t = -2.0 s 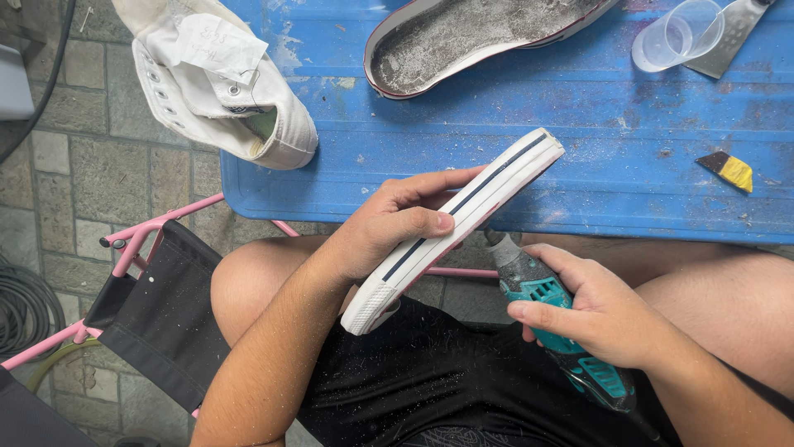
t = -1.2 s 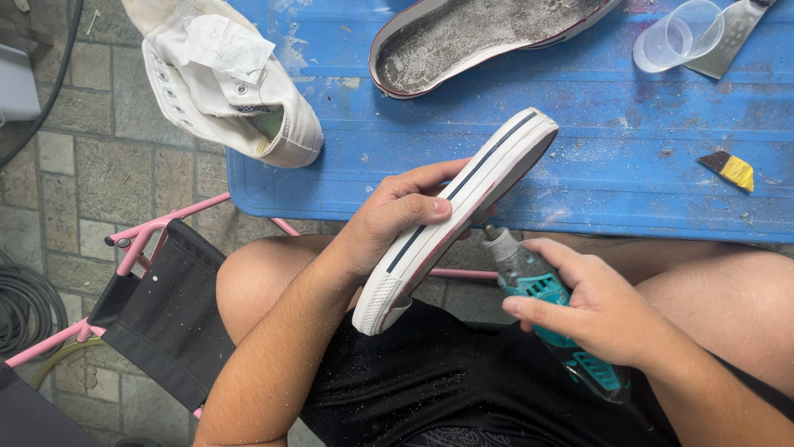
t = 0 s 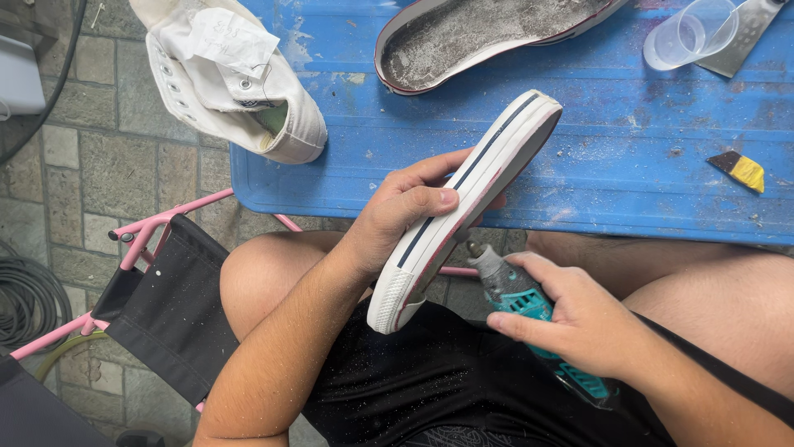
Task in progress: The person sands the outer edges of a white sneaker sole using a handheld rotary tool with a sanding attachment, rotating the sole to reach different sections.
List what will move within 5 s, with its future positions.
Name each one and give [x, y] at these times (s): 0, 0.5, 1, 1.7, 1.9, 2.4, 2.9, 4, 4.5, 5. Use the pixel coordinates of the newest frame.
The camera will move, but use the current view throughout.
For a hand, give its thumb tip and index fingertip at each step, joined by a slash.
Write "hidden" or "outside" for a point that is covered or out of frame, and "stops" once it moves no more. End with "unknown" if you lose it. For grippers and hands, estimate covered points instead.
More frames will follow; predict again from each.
white sneaker sole with navy stripe: [464, 206] [465, 205] [467, 204] [466, 128] [451, 112] [499, 124] [516, 134] [519, 130] [519, 130] [514, 121]
teal handheld rotary tool: [540, 325] [535, 329] [537, 322] [553, 328] [560, 321] [542, 307] [540, 298] [549, 296] [540, 296] [532, 297]
left hand: [453, 199]/[490, 154] [454, 199]/[482, 148] [456, 202]/[483, 150] [423, 182]/[457, 98] [425, 158]/[449, 60] [505, 200]/[489, 87] [511, 215]/[495, 101] [511, 212]/[498, 101] [510, 210]/[499, 99] [509, 202]/[499, 93]
right hand: [492, 322]/[494, 267] [490, 323]/[496, 264] [489, 321]/[493, 261] [524, 337]/[516, 276] [538, 338]/[531, 271] [509, 307]/[505, 235] [503, 295]/[506, 223] [504, 292]/[505, 224] [501, 289]/[505, 220] [490, 291]/[489, 225]

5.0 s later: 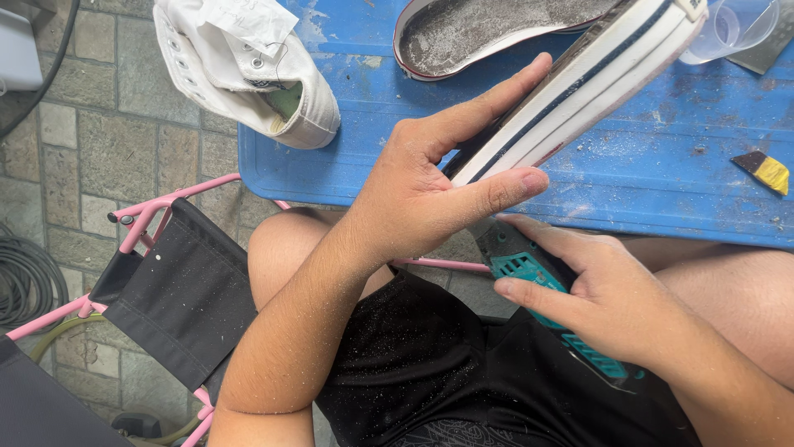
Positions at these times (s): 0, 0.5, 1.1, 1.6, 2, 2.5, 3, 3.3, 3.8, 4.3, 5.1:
white sneaker sole with navy stripe: [556, 106] [489, 131] [495, 176] [479, 217] [479, 217] [479, 217] [477, 179] [526, 220] [569, 82] [655, 117] [669, 145]
teal handheld rotary tool: [548, 293] [656, 309] [723, 270] [710, 267] [701, 264] [719, 272] [684, 285] [676, 307] [648, 314] [578, 293] [593, 306]
left hand: [538, 194]/[532, 77] [492, 136]/[504, 121] [478, 166]/[479, 125] [547, 398]/[535, 322] [545, 445]/[523, 344] outside/[554, 337] [437, 258]/[390, 153] [461, 243]/[463, 200] [476, 170]/[473, 103] [515, 199]/[541, 122] [527, 220]/[545, 137]
right hand: [506, 286]/[504, 218] [651, 306]/[610, 230] [726, 269]/[695, 208] [717, 259]/[683, 202] [711, 255]/[678, 201] [728, 261]/[683, 203] [693, 283]/[638, 221] [695, 312]/[628, 245] [629, 326]/[604, 256] [548, 288]/[554, 221] [554, 279]/[546, 215]

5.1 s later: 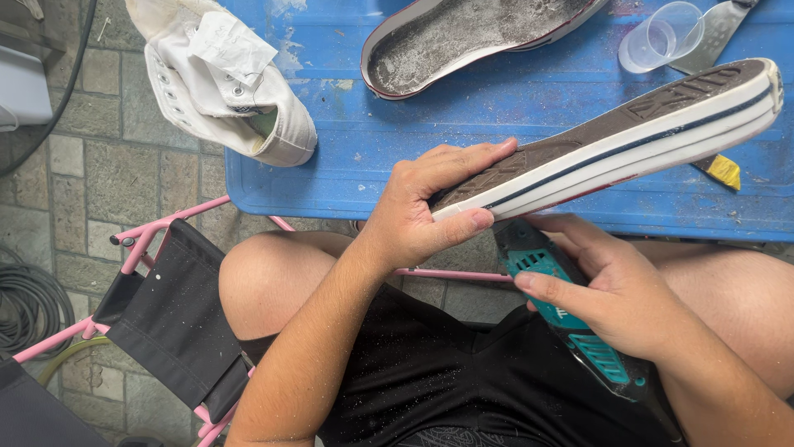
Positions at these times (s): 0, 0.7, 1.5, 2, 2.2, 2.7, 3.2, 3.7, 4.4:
white sneaker sole with navy stripe: [595, 151] [596, 142] [595, 131] [599, 130] [600, 131] [596, 125] [600, 131] [596, 123] [594, 119]
teal handheld rotary tool: [564, 308] [569, 293] [560, 295] [557, 294] [563, 292] [562, 288] [568, 296] [574, 295] [565, 288]
left hand: [488, 226]/[501, 148] [489, 210]/[504, 140] [492, 205]/[502, 139] [493, 205]/[500, 141] [494, 207]/[501, 143] [492, 204]/[499, 136] [496, 210]/[501, 142] [493, 205]/[499, 138] [489, 204]/[496, 138]
right hand: [526, 283]/[518, 221] [528, 276]/[521, 214] [528, 277]/[523, 215] [522, 280]/[516, 215] [525, 274]/[522, 210] [525, 272]/[522, 211] [537, 278]/[532, 214] [538, 279]/[535, 216] [530, 277]/[527, 215]

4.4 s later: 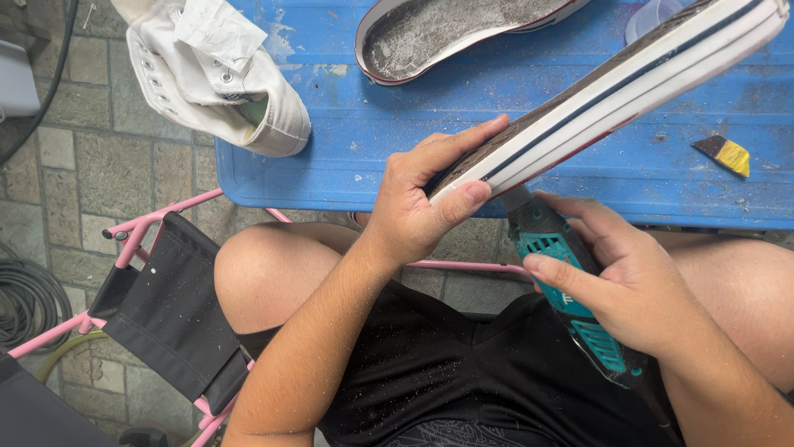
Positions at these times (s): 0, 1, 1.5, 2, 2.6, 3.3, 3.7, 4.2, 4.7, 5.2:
white sneaker sole with navy stripe: [598, 104] [605, 148] [606, 163] [605, 170] [606, 169] [608, 171] [608, 166] [605, 155] [606, 173] [583, 162]
teal handheld rotary tool: [566, 281] [557, 296] [562, 292] [559, 292] [555, 295] [567, 296] [563, 299] [572, 295] [570, 294] [587, 316]
left hand: [488, 195]/[495, 126] [487, 217]/[502, 140] [486, 218]/[507, 148] [489, 218]/[511, 151] [492, 218]/[510, 152] [492, 219]/[515, 149] [494, 214]/[512, 151] [490, 207]/[510, 146] [489, 220]/[511, 153] [457, 224]/[494, 144]
right hand: [530, 270]/[527, 207] [525, 279]/[515, 216] [526, 275]/[514, 213] [523, 276]/[511, 212] [520, 277]/[509, 213] [529, 278]/[519, 211] [527, 280]/[516, 213] [542, 278]/[527, 211] [533, 273]/[517, 224] [558, 298]/[539, 234]

